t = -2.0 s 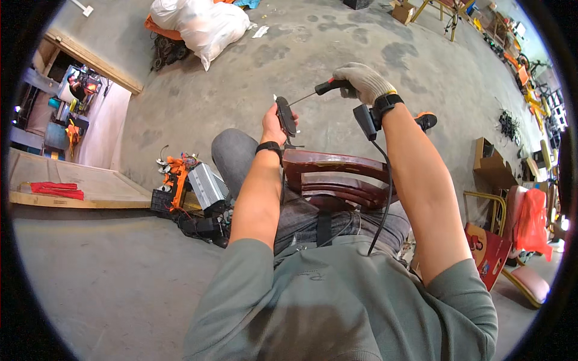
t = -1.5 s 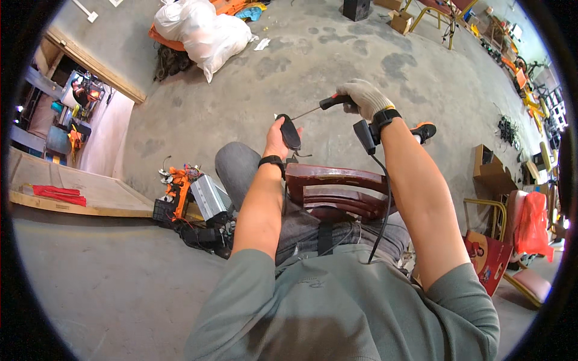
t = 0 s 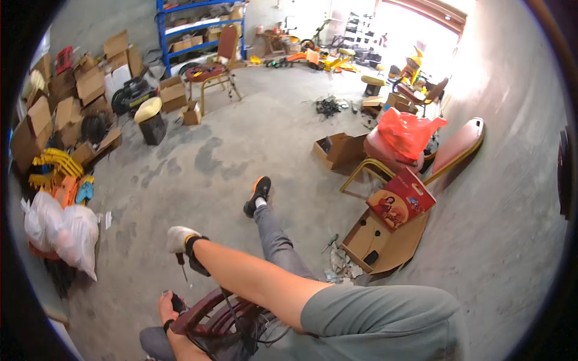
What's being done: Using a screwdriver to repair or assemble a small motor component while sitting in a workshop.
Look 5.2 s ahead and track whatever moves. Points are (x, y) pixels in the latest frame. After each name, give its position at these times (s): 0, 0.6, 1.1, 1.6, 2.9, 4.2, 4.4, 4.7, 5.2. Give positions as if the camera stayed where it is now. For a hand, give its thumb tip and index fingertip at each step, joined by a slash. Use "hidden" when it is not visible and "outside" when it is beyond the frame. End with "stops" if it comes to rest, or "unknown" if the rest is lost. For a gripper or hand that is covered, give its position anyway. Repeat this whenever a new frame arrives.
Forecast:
screwdriver with black and red handle: (182, 262) (208, 250) (218, 279) stops
black plastic motor component with wire: (179, 304) (178, 296) (179, 297) (109, 289) hidden hidden hidden hidden hidden
open cardboard box with red printed lid: (388, 226) (388, 226) (388, 226) (388, 226) (388, 226) (388, 226) (388, 226) (384, 201) (384, 225)
grey knit work glove: (181, 239) (196, 232) (191, 229) (154, 227) (422, 232) (372, 266) (375, 251) (352, 253) (359, 232)
left hand: (169, 292)/(171, 294) (175, 293)/(176, 292) (175, 294)/(175, 292) (108, 295)/(106, 289) outside/(87, 349) unknown
right hand: (176, 247)/(179, 250) (189, 249)/(196, 245) (179, 241)/(189, 241) (132, 233)/(135, 233) (327, 178)/(332, 150) (366, 258)/(367, 261) (371, 243)/(372, 247) (346, 244)/(346, 248) (354, 228)/(358, 223)

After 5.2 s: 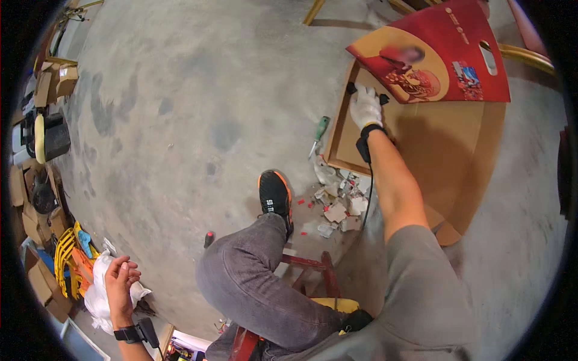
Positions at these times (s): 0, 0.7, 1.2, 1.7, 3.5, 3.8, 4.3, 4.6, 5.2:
small black plastic part: (351, 88) hidden hidden (338, 134) hidden hidden hidden hidden hidden
grey knit work glove: (365, 107) (360, 156) (363, 147) (354, 142) outside outside outside stops
left hand: (125, 262)/(128, 258) (109, 283)/(112, 275) (97, 319)/(96, 307) (120, 320)/(121, 308) outside outside (119, 351)/(115, 346) (118, 348)/(113, 344) (117, 346)/(113, 343)
right hand: (354, 100)/(358, 88) (351, 158)/(353, 159) (344, 144)/(347, 145) (340, 138)/(348, 127) outside outside outside stops

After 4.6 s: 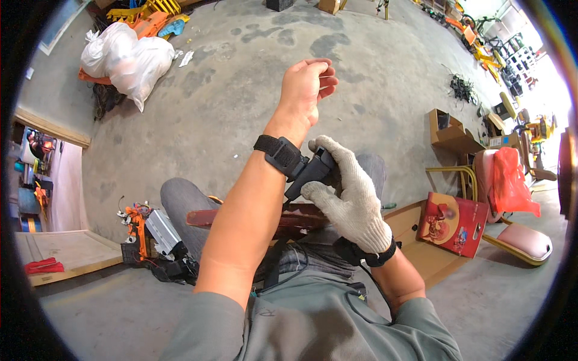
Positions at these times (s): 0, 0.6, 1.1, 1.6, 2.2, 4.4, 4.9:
grey knit work glove: (350, 197) (345, 199) (376, 190) (415, 245) (409, 236) (358, 136) (356, 135)
left hand: (322, 64)/(328, 62) (303, 58)/(309, 56) (295, 62)/(297, 64) (387, 153)/(377, 140) (347, 217)/(336, 209) (319, 224)/(325, 188) (329, 229)/(331, 191)
right hand: (310, 188)/(325, 144) (304, 186)/(318, 143) (351, 173)/(358, 139) (414, 236)/(411, 239) (408, 231)/(413, 227) (349, 64)/(329, 70) (343, 61)/(319, 75)

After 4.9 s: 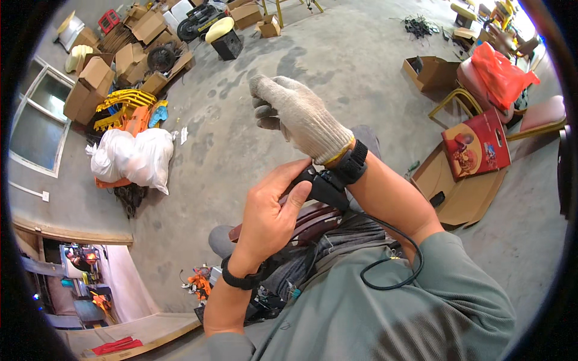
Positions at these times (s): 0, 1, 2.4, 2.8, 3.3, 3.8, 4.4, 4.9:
grey knit work glove: (303, 117) (306, 107) (273, 95) (254, 59) (215, 97) (268, 84) (267, 56) (396, 178)
left hand: (314, 185)/(306, 162) (319, 187)/(311, 157) (178, 61)/(181, 79) (186, 26)/(196, 39) (125, 38)/(142, 46) (213, 25)/(198, 51) (250, 3)/(243, 30) (285, 161)/(296, 148)
right hand: (262, 80)/(258, 97) (275, 67)/(269, 79) (243, 32)/(191, 53) outside/(189, 3) (171, 44)/(151, 46) (215, 54)/(213, 70) (322, 87)/(345, 36) (399, 178)/(404, 172)

